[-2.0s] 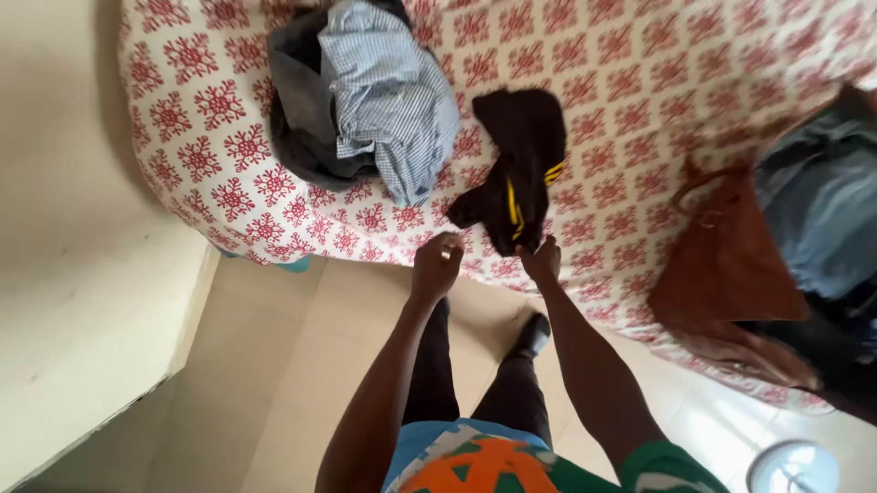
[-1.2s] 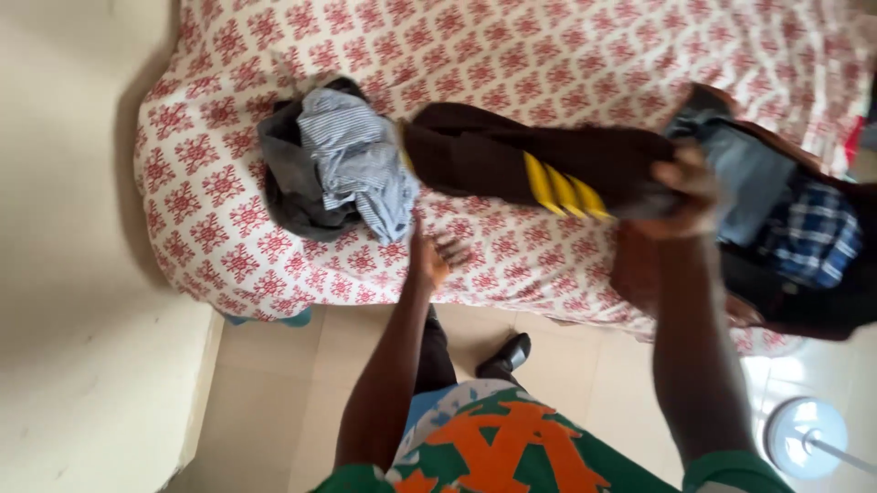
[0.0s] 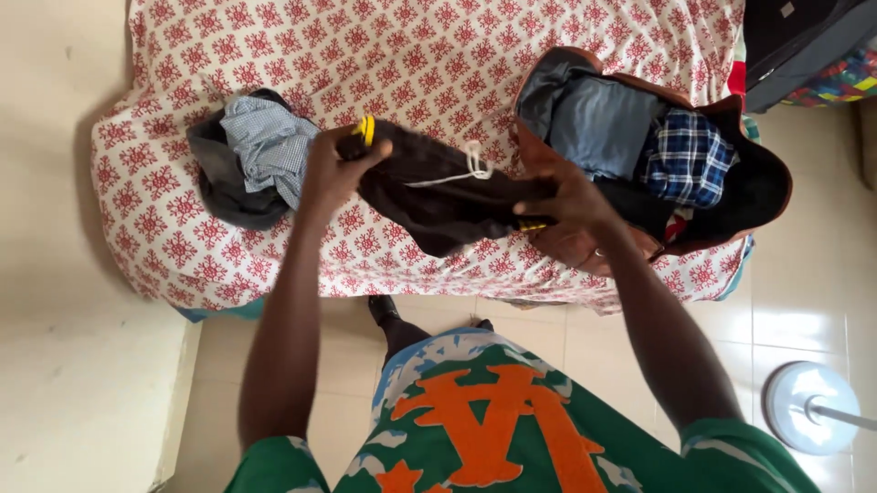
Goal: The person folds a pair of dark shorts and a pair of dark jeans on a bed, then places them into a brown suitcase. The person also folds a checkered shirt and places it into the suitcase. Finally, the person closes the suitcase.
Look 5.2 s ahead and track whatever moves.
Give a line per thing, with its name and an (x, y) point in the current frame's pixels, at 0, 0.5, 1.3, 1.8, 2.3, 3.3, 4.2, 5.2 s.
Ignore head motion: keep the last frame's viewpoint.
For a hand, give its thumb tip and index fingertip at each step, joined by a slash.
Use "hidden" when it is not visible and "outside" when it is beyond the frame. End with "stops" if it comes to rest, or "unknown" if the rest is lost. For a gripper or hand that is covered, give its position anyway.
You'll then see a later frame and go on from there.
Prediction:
dark shorts with yellow stripes: (441, 194) (441, 201) (440, 209) (441, 218) (456, 234) (469, 196) (460, 214) (456, 209)
left hand: (389, 145)/(374, 151) (338, 162)/(347, 149) (359, 178)/(345, 175) (349, 205)/(356, 212) (360, 236)/(367, 224) (362, 194)/(350, 180) (465, 184)/(464, 204) (429, 212)/(421, 175)
right hand: (520, 204)/(518, 176) (535, 216)/(521, 195) (558, 205)/(556, 193) (553, 212)/(550, 200) (559, 218)/(550, 208) (577, 174)/(584, 171) (466, 202)/(473, 168) (521, 190)/(518, 155)

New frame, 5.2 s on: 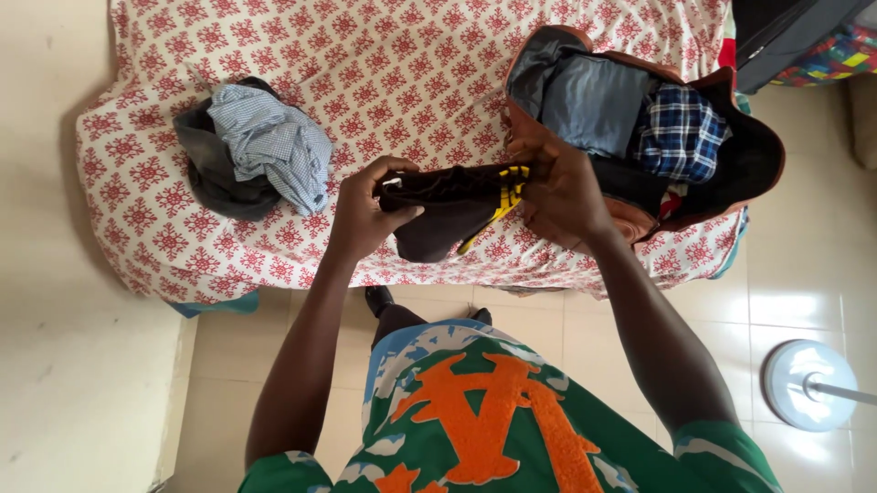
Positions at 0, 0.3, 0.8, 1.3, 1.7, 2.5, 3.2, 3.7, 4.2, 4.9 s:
dark shorts with yellow stripes: (449, 205) (462, 161) (449, 246) (451, 263) (442, 226) (437, 245) (469, 252) (466, 245) (469, 270) (485, 257)
left hand: (423, 210)/(414, 173) (413, 140)/(391, 85) (433, 230)/(428, 220) (425, 259)/(420, 254) (411, 252)/(394, 222) (396, 257)/(391, 236) (408, 215)/(416, 215) (436, 262)/(410, 222) (429, 271)/(420, 255) (457, 248)/(448, 229)
right hand: (515, 185)/(511, 151) (565, 96)/(547, 55) (477, 224)/(471, 219) (483, 252)/(489, 245) (477, 247)/(493, 220) (482, 243)/(480, 227) (523, 214)/(509, 216) (501, 260)/(521, 215) (510, 265)/(511, 246) (522, 252)/(528, 235)

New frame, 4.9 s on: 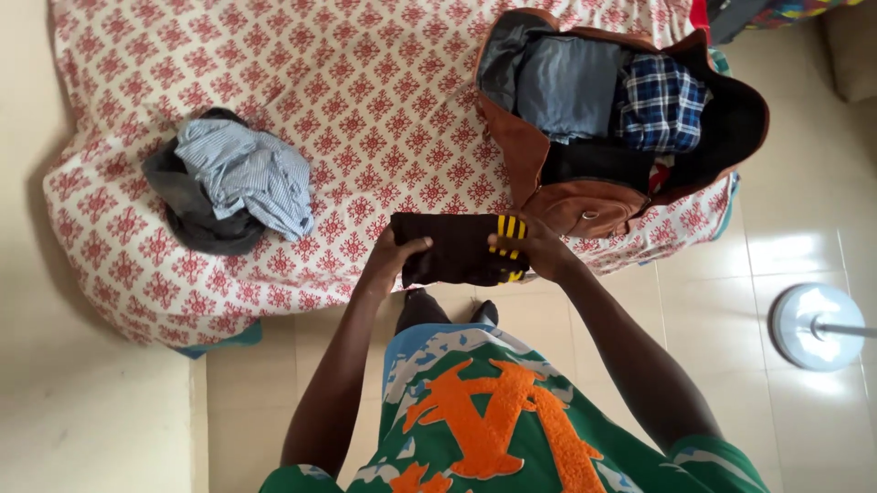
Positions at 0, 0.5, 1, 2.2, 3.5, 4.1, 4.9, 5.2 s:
dark shorts with yellow stripes: (458, 248) (465, 229) (491, 212) (570, 146) (571, 144) (588, 136) stops
left hand: (428, 243)/(417, 224) (433, 231)/(436, 220) (458, 210)/(465, 197) (543, 159)/(526, 160) (536, 167)/(518, 155) (550, 176)/(554, 167) (525, 163)/(524, 163) (457, 179)/(456, 180)
right hand: (492, 239)/(497, 219) (502, 241)/(506, 228) (531, 225)/(536, 214) (596, 151)/(606, 140) (601, 153)/(620, 138) (586, 170)/(586, 166) (535, 166)/(533, 164) (464, 182)/(466, 182)

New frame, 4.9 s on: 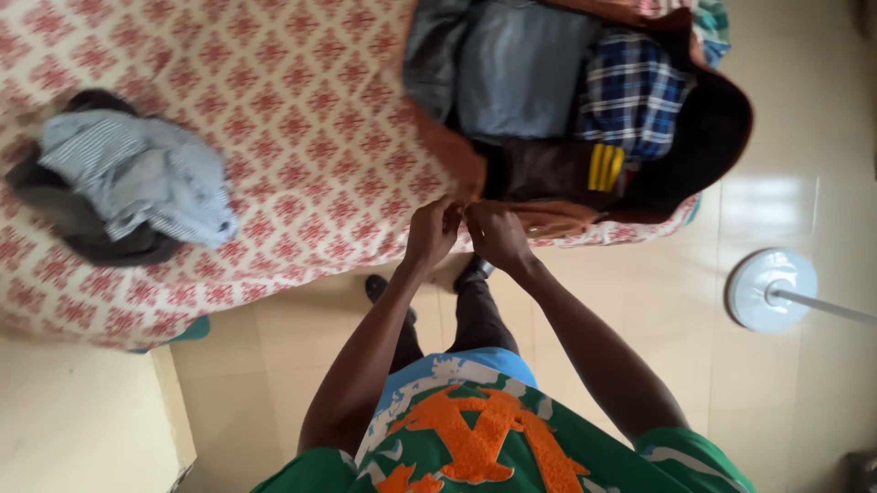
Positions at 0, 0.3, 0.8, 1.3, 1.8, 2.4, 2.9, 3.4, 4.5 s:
dark grey jeans: (75, 219) (75, 219) (75, 219) (75, 219) (115, 180) outside (32, 211) (18, 221) (132, 274)
left hand: (459, 208)/(460, 206) (364, 240)/(363, 238) (195, 305)/(192, 295) (79, 328)/(86, 322) (36, 341)/(43, 336) (1, 301)/(30, 306) outside outside outside
right hand: (470, 217)/(469, 213) (370, 249)/(372, 246) (215, 288)/(215, 284) (127, 275)/(128, 273) (65, 190)/(51, 145) outside (70, 288)/(51, 284) (88, 229)/(143, 217) (15, 381)/outside

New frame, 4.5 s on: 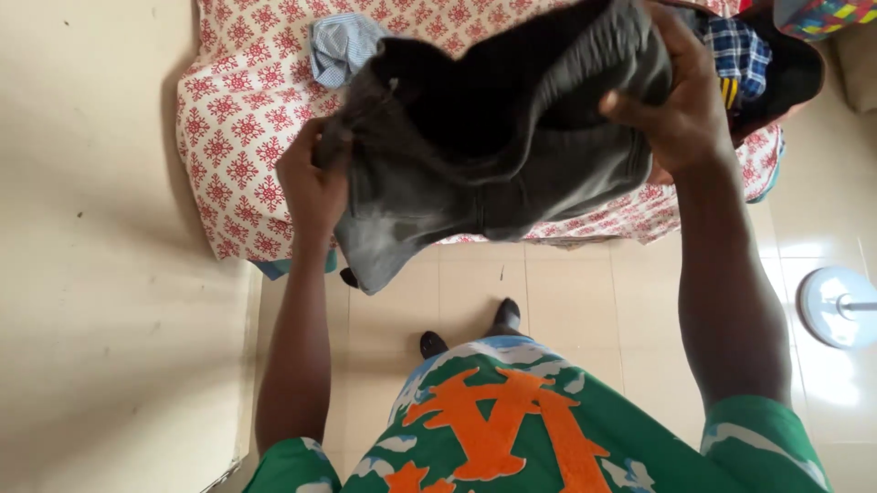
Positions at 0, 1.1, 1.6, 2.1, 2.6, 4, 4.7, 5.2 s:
dark grey jeans: (486, 151) (467, 203) (445, 217) (452, 211) (455, 209) (454, 172) (455, 171) (486, 144)
left hand: (345, 135)/(339, 123) (358, 173)/(350, 152) (368, 208)/(358, 149) (357, 180)/(353, 164) (367, 176)/(361, 164) (381, 138)/(345, 123) (421, 219)/(413, 163) (450, 209)/(439, 166)
right hand: (596, 108)/(616, 12) (564, 168)/(558, 111) (563, 216)/(546, 186) (582, 175)/(606, 169) (564, 153)/(565, 129) (485, 143)/(524, 64) (514, 122)/(531, 44) (540, 117)/(521, 68)

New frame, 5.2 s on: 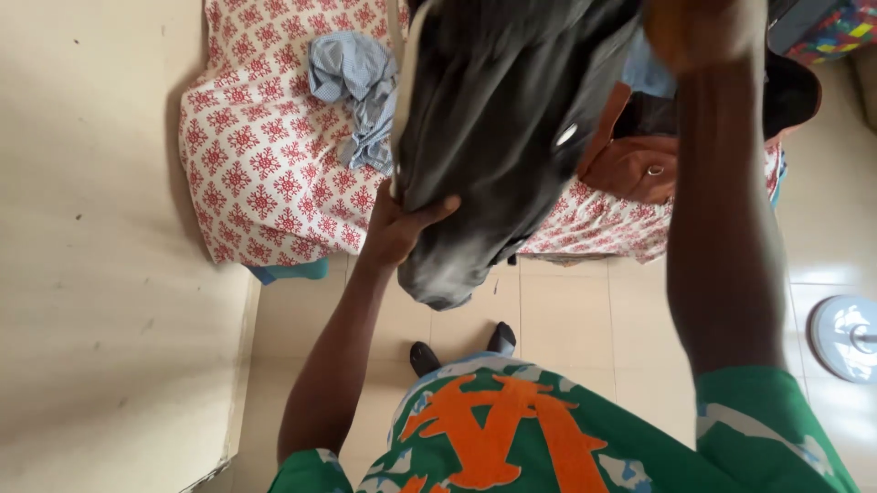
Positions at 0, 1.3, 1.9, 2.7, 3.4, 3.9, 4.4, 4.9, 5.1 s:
dark grey jeans: (493, 137) (438, 214) (437, 232) (426, 224) (432, 216) (433, 198) (460, 197) (464, 152) (456, 122)
left hand: (458, 206)/(448, 165) (334, 189)/(384, 177) (386, 193)/(391, 184) (383, 219)/(378, 195) (379, 215)/(362, 189) (370, 185)/(346, 158) (411, 177)/(408, 172) (418, 146)/(400, 127) (412, 111)/(388, 85)
right hand: (547, 115)/(528, 69) (533, 139)/(483, 141) (501, 202)/(491, 190) (483, 210)/(489, 199) (494, 216)/(504, 183) (491, 184)/(503, 159) (515, 163)/(525, 130) (512, 134)/(519, 102) (498, 109)/(509, 75)

